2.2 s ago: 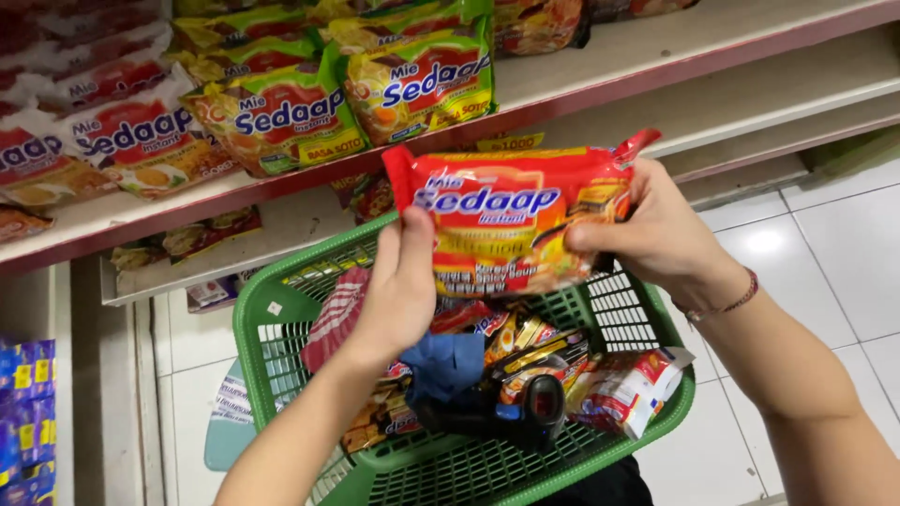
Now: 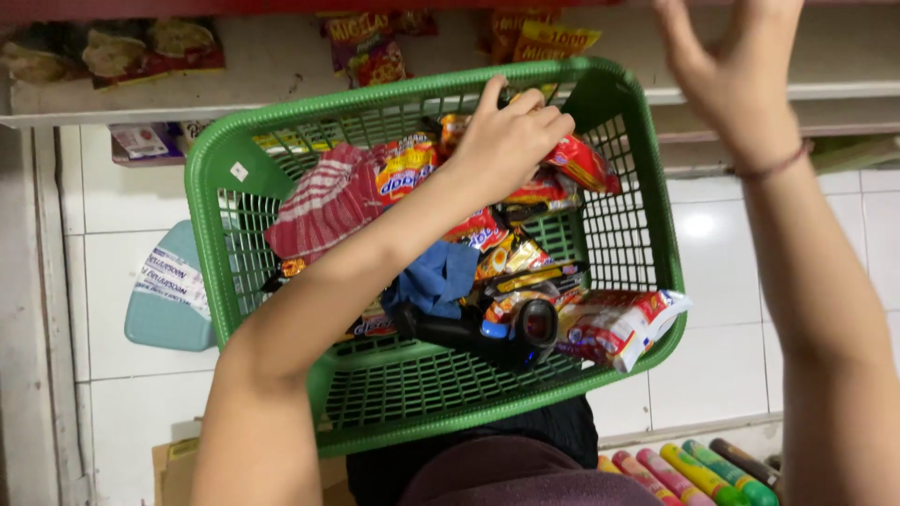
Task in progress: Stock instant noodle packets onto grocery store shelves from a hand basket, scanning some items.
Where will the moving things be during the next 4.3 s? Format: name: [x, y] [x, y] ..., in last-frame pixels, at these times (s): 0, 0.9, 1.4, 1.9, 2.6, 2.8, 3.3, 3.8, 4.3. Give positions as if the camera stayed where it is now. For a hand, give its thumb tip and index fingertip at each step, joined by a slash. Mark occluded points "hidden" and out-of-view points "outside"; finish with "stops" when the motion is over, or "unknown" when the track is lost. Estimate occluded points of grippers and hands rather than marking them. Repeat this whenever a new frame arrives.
red and black Sedaap spicy soup noodle packet: [562, 157] [592, 167] [593, 204] [560, 259] [578, 211] [589, 271] [514, 241] [583, 187] [511, 165]
blue cloth: [433, 277] [429, 265] [451, 291] [483, 242] [408, 257] [478, 251] [470, 202] [443, 274] [494, 241]
left hand: [544, 152]/[564, 129] [460, 310]/[478, 305] [403, 299]/[430, 276] [520, 280]/[465, 179] [478, 297]/[436, 209] [547, 332]/[507, 222] [509, 256]/[454, 164] [464, 310]/[482, 286] [544, 318]/[561, 239]

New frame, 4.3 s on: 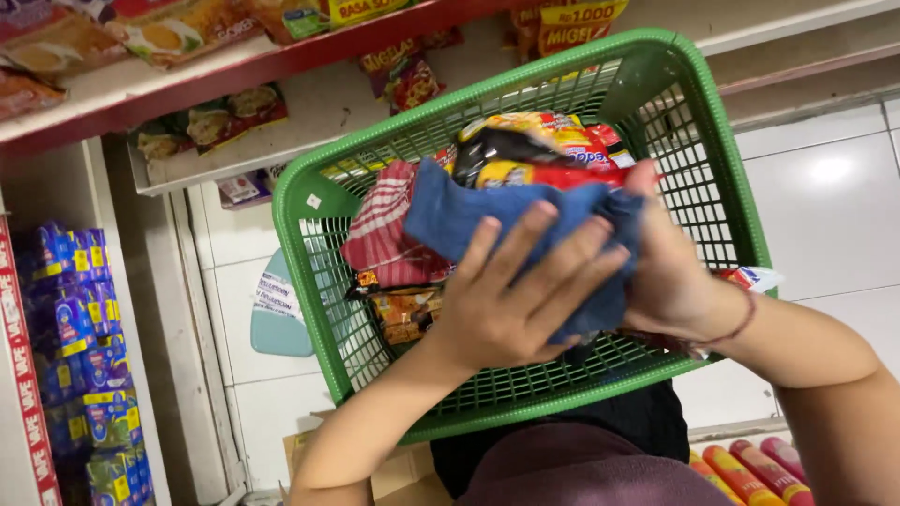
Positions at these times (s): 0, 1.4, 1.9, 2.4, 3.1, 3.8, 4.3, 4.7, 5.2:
red and black Sedaap spicy soup noodle packet: [534, 162] [563, 202] [560, 296] [583, 196] [676, 166] [638, 148] [574, 269] [584, 259] [602, 193]
blue cloth: [527, 239] [454, 292] [475, 228] [484, 307] [510, 270] [475, 309] stops
red and white striped cloth: [387, 228] [387, 228] [387, 228] [387, 228] [387, 228] [380, 212] [456, 242] [455, 241] [446, 279]
left hand: [583, 315]/[592, 232] [482, 345]/[492, 277] [554, 293]/[542, 219] [518, 360]/[534, 332] [543, 319]/[565, 263] [372, 253]/[362, 200] [540, 302]/[500, 223] [541, 306]/[515, 230] [535, 310]/[502, 252]
right hand: [635, 178]/[540, 209] [608, 184]/[576, 160] [570, 280]/[559, 271] [697, 145]/[594, 140] [749, 145]/[705, 103] [736, 138]/[687, 109] [607, 256]/[572, 240] [618, 244]/[549, 239] [725, 162]/[637, 132]

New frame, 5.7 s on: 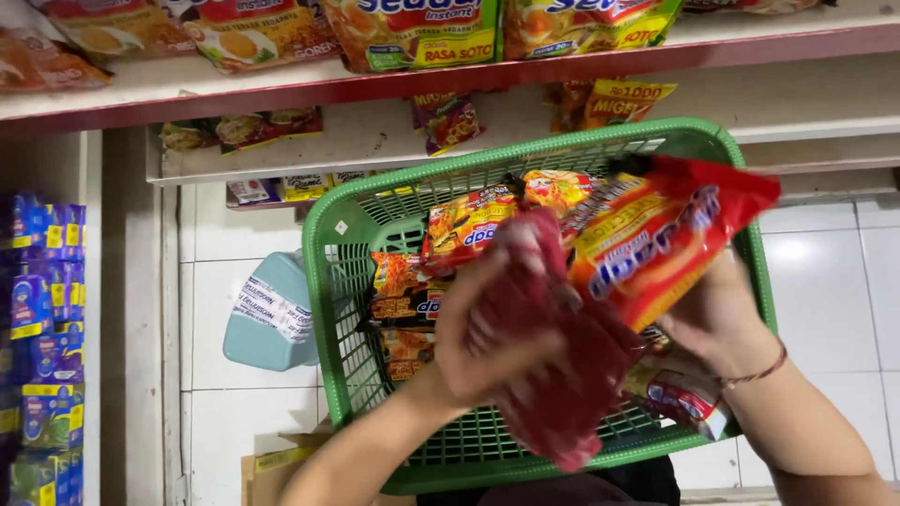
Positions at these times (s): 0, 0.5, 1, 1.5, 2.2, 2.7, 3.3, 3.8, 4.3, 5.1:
red and black Sedaap spicy soup noodle packet: [661, 236] [619, 249] [625, 294] [699, 211] [623, 230] [520, 239] [504, 211] [501, 207] [499, 211] [500, 215]
red and white striped cloth: [548, 337] [574, 329] [544, 267] [510, 281] [422, 210] stops
black handheld barcode scanner: [575, 377] [575, 377] [575, 377] [575, 377] [575, 377] [575, 377] [575, 377] [575, 377] [575, 377] [562, 358]
left hand: [553, 336]/[564, 328] [575, 333]/[590, 302] [588, 314]/[563, 230] [521, 297]/[528, 249] [553, 310]/[565, 271] [391, 249]/[404, 221] [402, 195]/[406, 220] [415, 173]/[409, 203] [422, 185]/[406, 188] [529, 368]/[557, 334]
right hand: [711, 218]/[630, 182] [667, 260]/[605, 250] [660, 274]/[580, 259] [861, 175]/[756, 133] [707, 223]/[623, 159] [622, 239]/[626, 252] [604, 213]/[608, 218] [575, 262]/[586, 157] [560, 274]/[552, 186] [569, 259]/[541, 234]

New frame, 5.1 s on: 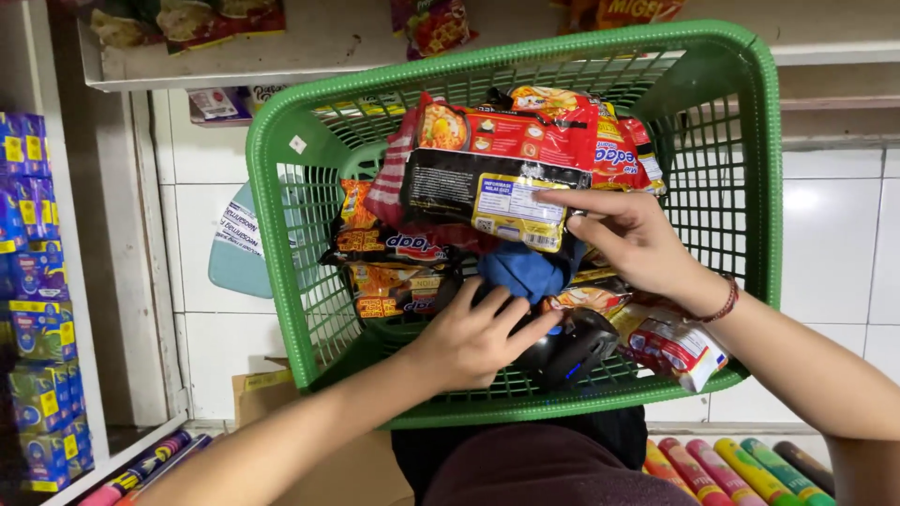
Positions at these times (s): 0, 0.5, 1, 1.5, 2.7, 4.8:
red and black Sedaap spicy soup noodle packet: [495, 171] [492, 188] [486, 196] [502, 181] outside hidden
red and orange Sedaap noodle packet: [588, 134] [588, 134] [588, 134] [588, 134] [588, 134] [589, 101]
black handheld barcode scanner: [551, 344] [485, 377] [469, 385] [455, 328] [443, 345] [443, 345]
left hand: [519, 341]/[550, 308] [490, 445]/[478, 389] [469, 446]/[460, 377] [420, 347]/[431, 306] outside [635, 127]/[683, 73]
right hand: [570, 224]/[540, 195] [558, 271]/[545, 190] [547, 278]/[530, 194] [573, 249]/[561, 172] outside outside

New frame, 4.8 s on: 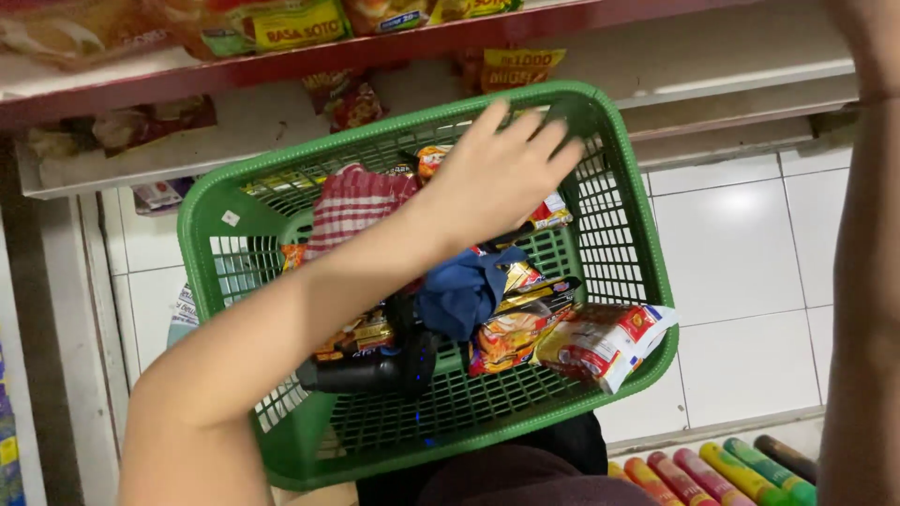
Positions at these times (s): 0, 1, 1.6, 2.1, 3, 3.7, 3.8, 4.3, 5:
red and orange Sedaap noodle packet: [457, 176] [455, 276] [465, 292] [436, 275] [454, 268] [399, 246] [401, 248] [398, 240] [394, 235]
black handheld barcode scanner: [380, 368] [380, 368] [380, 368] [380, 368] [380, 368] [380, 368] [380, 368] [380, 368] [430, 361]
left hand: [542, 175]/[570, 131] [401, 268]/[392, 205] [415, 256]/[431, 252] [339, 218]/[388, 244] [405, 258]/[384, 226] [291, 203]/[308, 214] [294, 205]/[311, 215] [311, 193]/[309, 211] [416, 371]/[419, 350]
right hand: [825, 28]/[826, 21] [484, 282]/[467, 230] [519, 244]/[517, 261] [502, 297]/[480, 240] [492, 282]/[480, 198] [489, 273]/[466, 230] [487, 291]/[457, 230] [487, 289]/[458, 215] [464, 293]/[448, 261]

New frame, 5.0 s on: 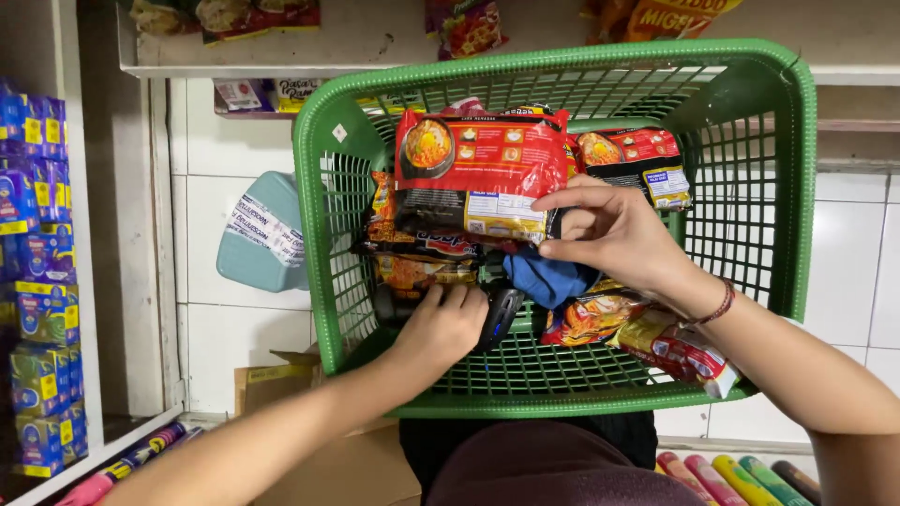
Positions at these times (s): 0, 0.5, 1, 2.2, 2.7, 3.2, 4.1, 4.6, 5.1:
red and orange Sedaap noodle packet: [481, 176] [487, 170] [490, 178] [592, 170] [694, 207] outside outside hidden hidden
blue cloth: [550, 275] [550, 275] [550, 275] [550, 275] [550, 275] [550, 275] [550, 275] [580, 231] [515, 219]
black handheld barcode scanner: [485, 316] [490, 329] [485, 375] [504, 339] [489, 317] stops
left hand: [465, 324]/[472, 303] [498, 381]/[475, 335] [508, 412]/[495, 394] [496, 339]/[487, 314] [612, 256]/[603, 194] [822, 99]/outside [492, 215]/[503, 181] [554, 274]/[594, 206] [491, 216]/[503, 174]
right hand: [545, 251]/[532, 215] [555, 241]/[538, 194] [551, 259]/[534, 207] [626, 279]/[621, 224] [778, 326]/outside outside outside unknown

